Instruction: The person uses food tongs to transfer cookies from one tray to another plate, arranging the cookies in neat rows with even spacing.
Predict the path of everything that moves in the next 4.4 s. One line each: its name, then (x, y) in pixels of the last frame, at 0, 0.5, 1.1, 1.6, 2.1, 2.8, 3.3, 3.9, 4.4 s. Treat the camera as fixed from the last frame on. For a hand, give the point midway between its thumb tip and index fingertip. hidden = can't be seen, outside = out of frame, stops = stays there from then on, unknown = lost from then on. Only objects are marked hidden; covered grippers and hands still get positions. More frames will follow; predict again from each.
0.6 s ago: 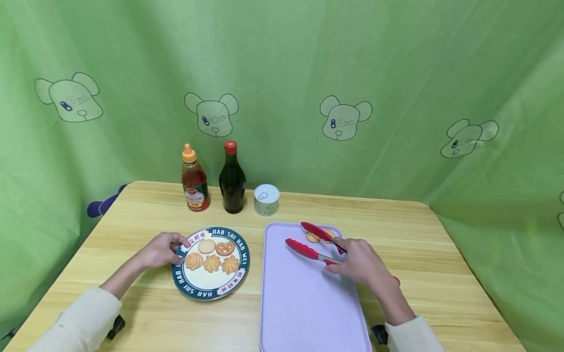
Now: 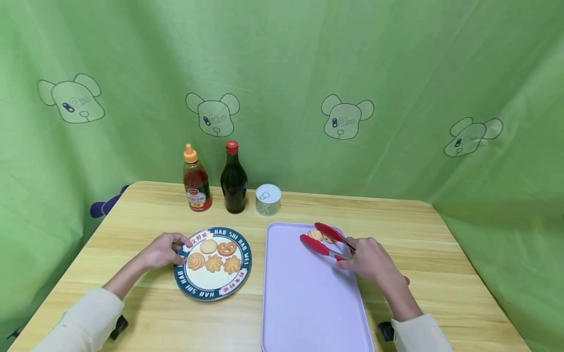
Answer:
red-tipped metal tongs: (347, 253) (349, 253) (346, 252) (325, 250) (297, 250) (260, 261) (244, 274) (241, 278) (271, 274)
round golden swirl cookie: (315, 236) (315, 236) (309, 234) (288, 235) (258, 236) (220, 252) (204, 271) (201, 278) (200, 280)
right hand: (353, 254) (355, 256) (349, 251) (330, 251) (303, 251) (270, 261) (253, 275) (251, 279) (280, 274)

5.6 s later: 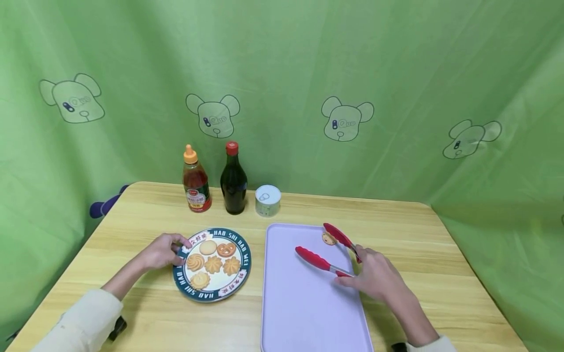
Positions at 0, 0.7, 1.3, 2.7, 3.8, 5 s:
red-tipped metal tongs: (348, 265) (358, 264) (359, 262) (339, 257) (281, 272) (263, 287)
brown chocolate chip cookie: (329, 239) (329, 239) (329, 238) (303, 236) (238, 260) (220, 282)
right hand: (358, 262) (365, 264) (365, 264) (344, 260) (288, 272) (271, 289)

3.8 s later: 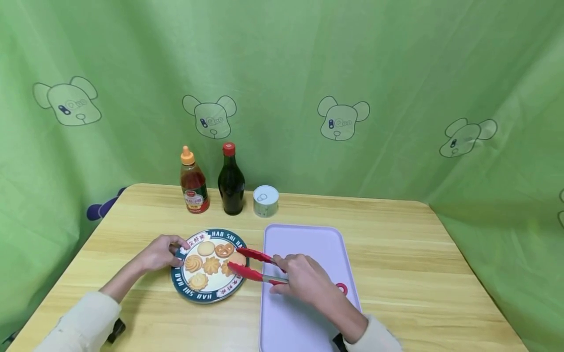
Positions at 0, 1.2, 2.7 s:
red-tipped metal tongs: (279, 272) (261, 287) (374, 248)
brown chocolate chip cookie: (236, 260) (219, 282) (218, 282)
right hand: (286, 272) (269, 289) (381, 250)

